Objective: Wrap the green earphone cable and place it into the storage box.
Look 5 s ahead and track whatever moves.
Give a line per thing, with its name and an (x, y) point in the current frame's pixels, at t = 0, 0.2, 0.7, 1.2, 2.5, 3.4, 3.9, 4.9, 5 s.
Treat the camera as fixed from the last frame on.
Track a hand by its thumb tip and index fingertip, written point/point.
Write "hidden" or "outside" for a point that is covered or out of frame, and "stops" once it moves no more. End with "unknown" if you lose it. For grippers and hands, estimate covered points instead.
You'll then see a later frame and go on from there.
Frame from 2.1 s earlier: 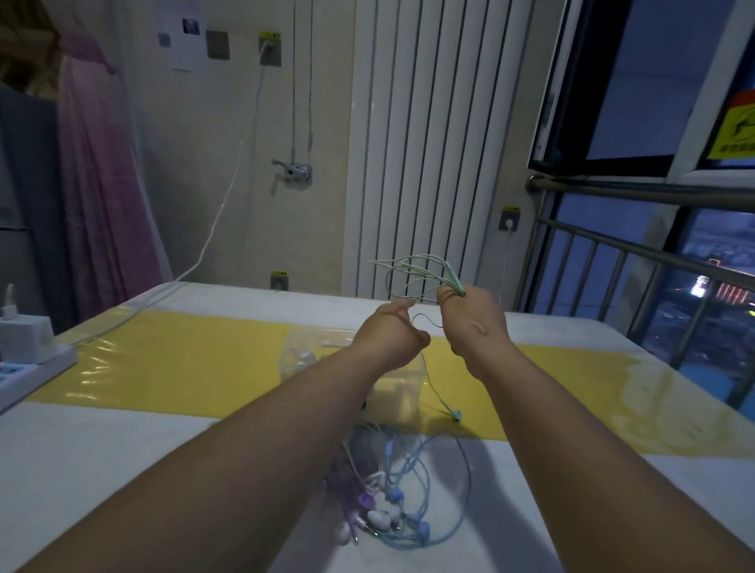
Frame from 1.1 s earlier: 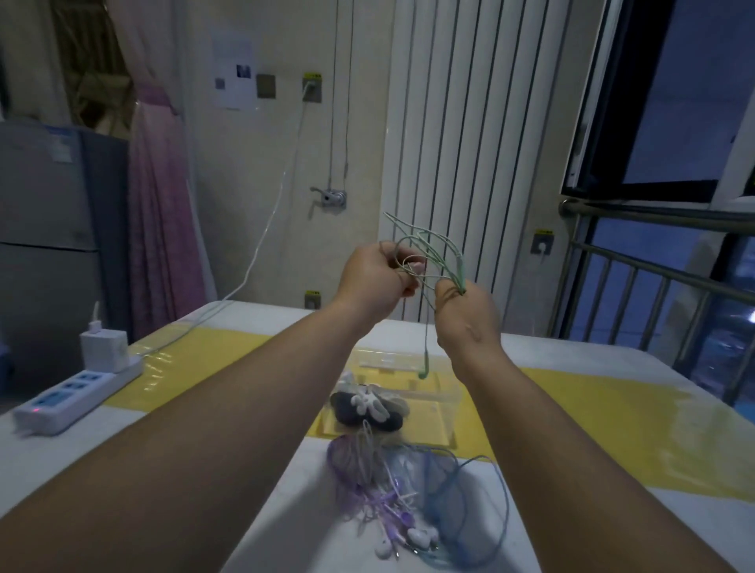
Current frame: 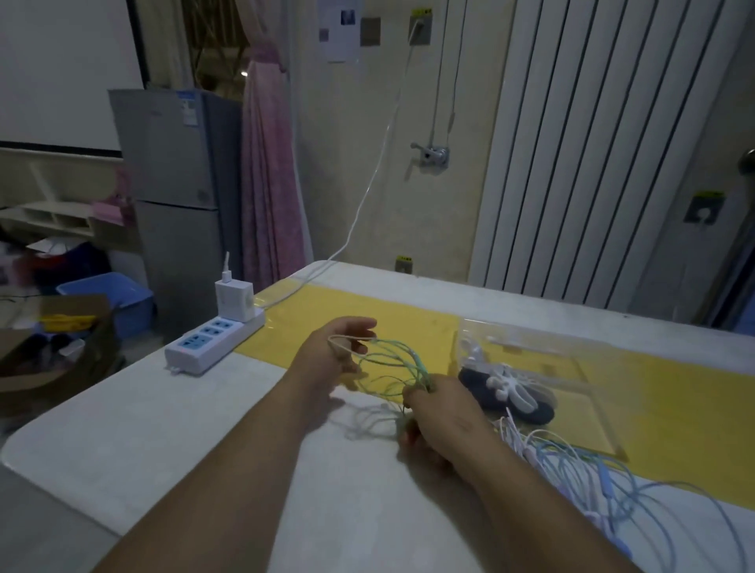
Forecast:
green earphones: (392, 364) (396, 355) (388, 378) (375, 387) (391, 410) (380, 383) (381, 372) (396, 390) (396, 390)
left hand: (350, 358)/(379, 327) (354, 324)/(384, 314) (347, 348)/(350, 321) (303, 340)/(313, 292) (381, 338)/(379, 349) (353, 319)/(357, 321) (362, 321)/(366, 314) (280, 284)/(291, 286) (289, 288)/(299, 292)
right hand: (409, 389)/(410, 408) (401, 388)/(411, 415) (435, 357)/(425, 360) (448, 339)/(439, 337) (463, 320)/(455, 344) (461, 321)/(455, 347) (435, 325)/(423, 345) (411, 334)/(415, 342) (405, 342)/(409, 352)

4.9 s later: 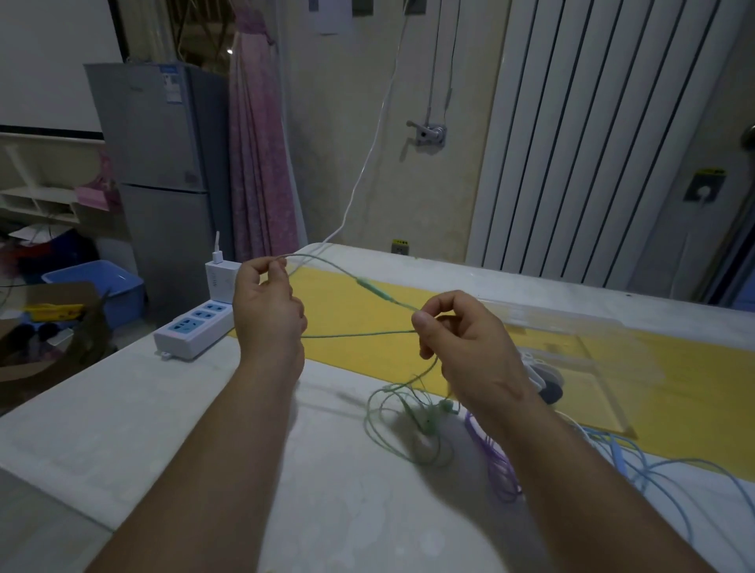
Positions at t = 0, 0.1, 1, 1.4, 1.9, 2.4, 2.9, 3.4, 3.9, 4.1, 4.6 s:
green earphones: (401, 372) (401, 372) (409, 421) (412, 423) (427, 389) (391, 384) (379, 377) (374, 378) (370, 374) (352, 365) (418, 321)
left hand: (274, 263)/(286, 265) (284, 267)/(295, 271) (385, 313)/(384, 331) (402, 355)/(392, 355) (329, 293)/(326, 307) (301, 275)/(299, 292) (280, 283)/(282, 284) (301, 274)/(298, 294) (301, 274)/(298, 294) (296, 273)/(293, 295) (306, 286)/(302, 299)
right hand: (417, 313)/(421, 321) (410, 322)/(414, 332) (404, 329)/(412, 342) (412, 324)/(415, 342) (424, 332)/(432, 342) (436, 320)/(425, 313) (469, 292)/(460, 306) (433, 312)/(426, 324) (420, 322)/(421, 337) (375, 368)/(383, 378) (415, 327)/(418, 348)

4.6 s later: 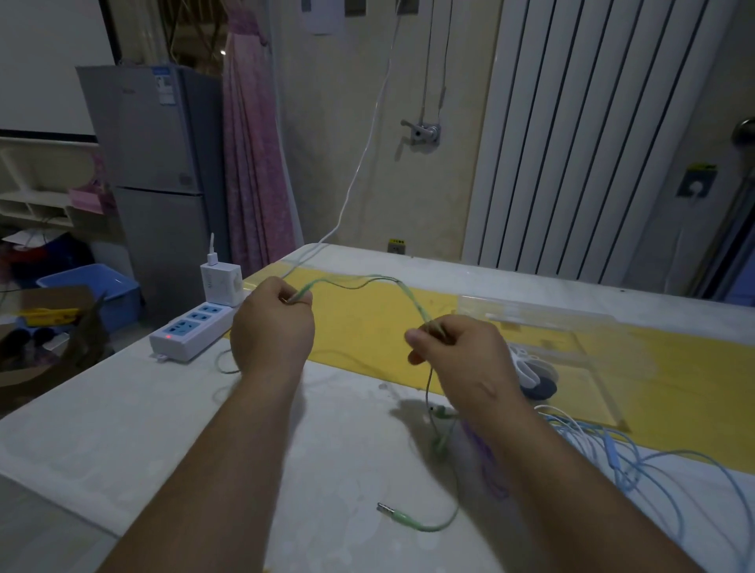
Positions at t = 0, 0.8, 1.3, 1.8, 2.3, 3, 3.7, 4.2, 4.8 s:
green earphones: (413, 319) (395, 346) (396, 338) (400, 338) (393, 329) (397, 324) (396, 330) (402, 341) (393, 313)
left hand: (301, 286)/(297, 299) (365, 319)/(377, 302) (364, 308)/(368, 327) (385, 331)/(387, 335) (345, 297)/(342, 312) (365, 310)/(361, 285) (382, 297)/(386, 294) (395, 339)/(398, 338) (351, 294)/(353, 305)
right hand: (410, 325)/(412, 346) (399, 337)/(401, 347) (411, 332)/(407, 348) (402, 331)/(399, 345) (408, 333)/(409, 359) (425, 333)/(430, 356) (405, 345)/(414, 362) (403, 331)/(403, 345) (420, 320)/(420, 347)

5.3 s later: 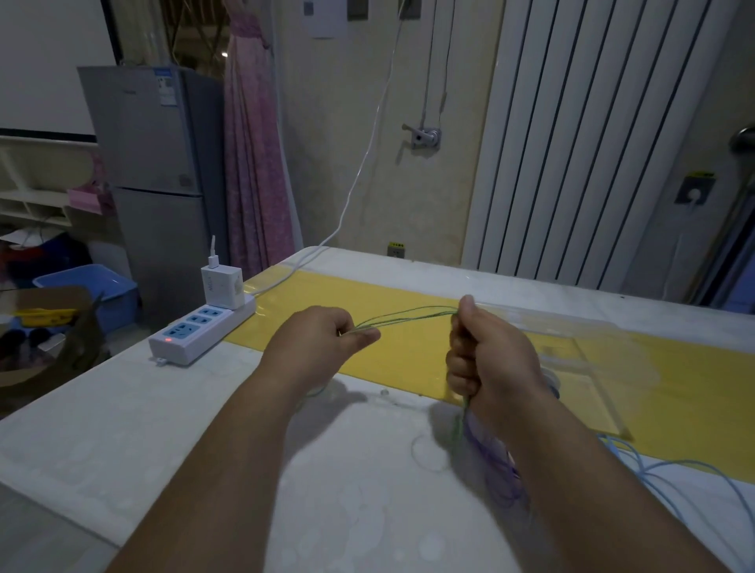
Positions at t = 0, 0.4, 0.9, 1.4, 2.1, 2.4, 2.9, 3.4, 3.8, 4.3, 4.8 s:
green earphones: (407, 315) (413, 290) (399, 297) (383, 330) (378, 353) (380, 341) (376, 354) (368, 337) (375, 336) (370, 341) (369, 346)
left hand: (376, 324)/(339, 344) (353, 320)/(346, 334) (363, 322)/(373, 325) (376, 323)/(375, 318) (369, 309)/(369, 308) (337, 290)/(346, 295) (311, 281)/(319, 296) (293, 275)/(315, 294) (312, 306)/(309, 305) (282, 289)/(277, 307) (272, 282)/(283, 308)
right hand: (462, 297)/(464, 330) (453, 329)/(458, 332) (439, 330)/(427, 348) (423, 334)/(405, 347) (383, 368)/(380, 366) (396, 341)/(394, 370) (428, 324)/(396, 367) (422, 338)/(418, 363) (449, 309)/(435, 345) (445, 323)/(429, 332) (434, 331)/(453, 369)

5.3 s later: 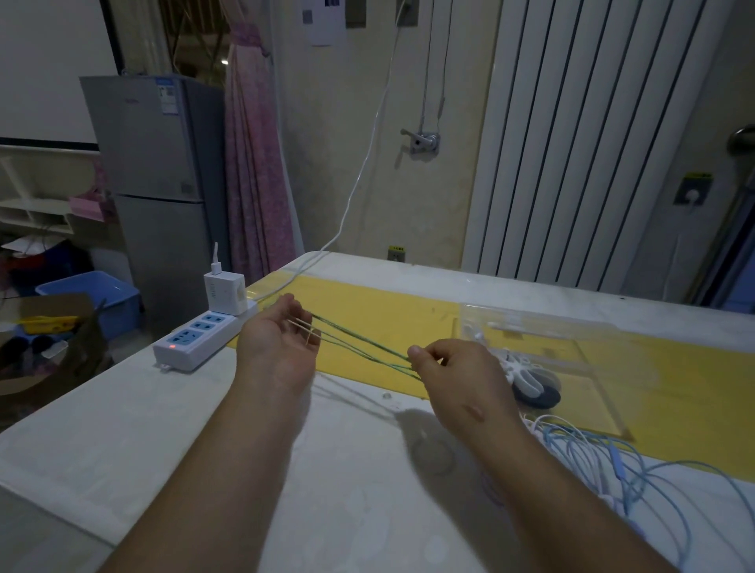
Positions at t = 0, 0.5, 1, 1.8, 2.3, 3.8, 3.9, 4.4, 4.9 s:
green earphones: (366, 348) (356, 338) (359, 360) (385, 376) (391, 386) (406, 346) (407, 341) (398, 347) (394, 346)
left hand: (297, 296)/(301, 293) (285, 264)/(307, 264) (291, 301)/(305, 306) (372, 316)/(350, 342) (392, 339)/(366, 364) (371, 322)/(376, 315) (372, 329)/(381, 316) (368, 322)/(383, 316) (365, 322)/(380, 316)
right hand: (415, 340)/(414, 364) (405, 351)/(414, 382) (409, 349)/(412, 376) (424, 340)/(423, 348) (402, 344)/(398, 350) (440, 346)/(430, 310) (445, 342)/(431, 306) (426, 365)/(423, 373) (424, 344)/(402, 351)

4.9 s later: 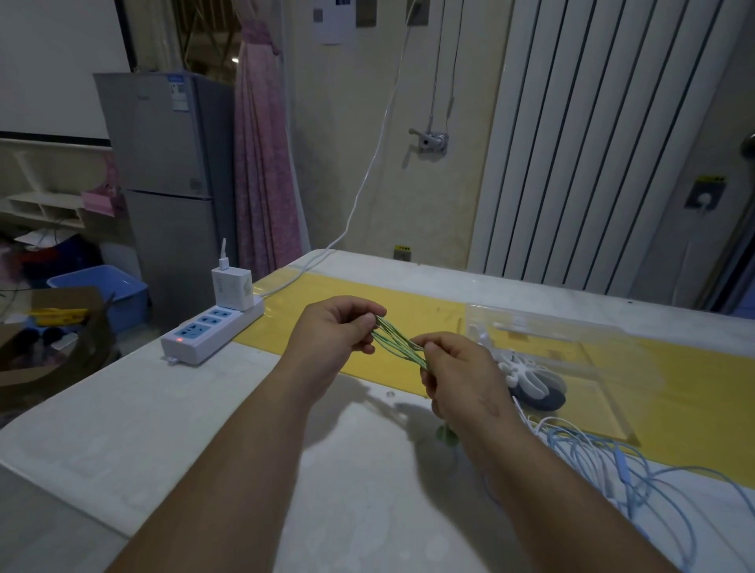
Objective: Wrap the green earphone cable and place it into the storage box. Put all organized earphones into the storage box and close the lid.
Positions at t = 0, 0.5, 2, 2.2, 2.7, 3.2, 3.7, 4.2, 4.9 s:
green earphones: (399, 344) (390, 349) (420, 338) (423, 349) (431, 391) (460, 426) (460, 419) (462, 445) (465, 481)
left hand: (369, 320)/(385, 314) (364, 319)/(380, 317) (408, 336)/(441, 319) (409, 325)/(431, 329) (425, 384)/(435, 379) (459, 423)/(462, 414) (448, 416)/(456, 409) (452, 426)/(459, 425) (443, 414)/(443, 421)
right hand: (429, 343)/(407, 349) (399, 367)/(406, 390) (442, 337)/(428, 355) (440, 334)/(436, 336) (442, 396)/(438, 373) (462, 438)/(459, 427) (462, 449)/(452, 420) (440, 475)/(440, 463) (657, 428)/(656, 415)

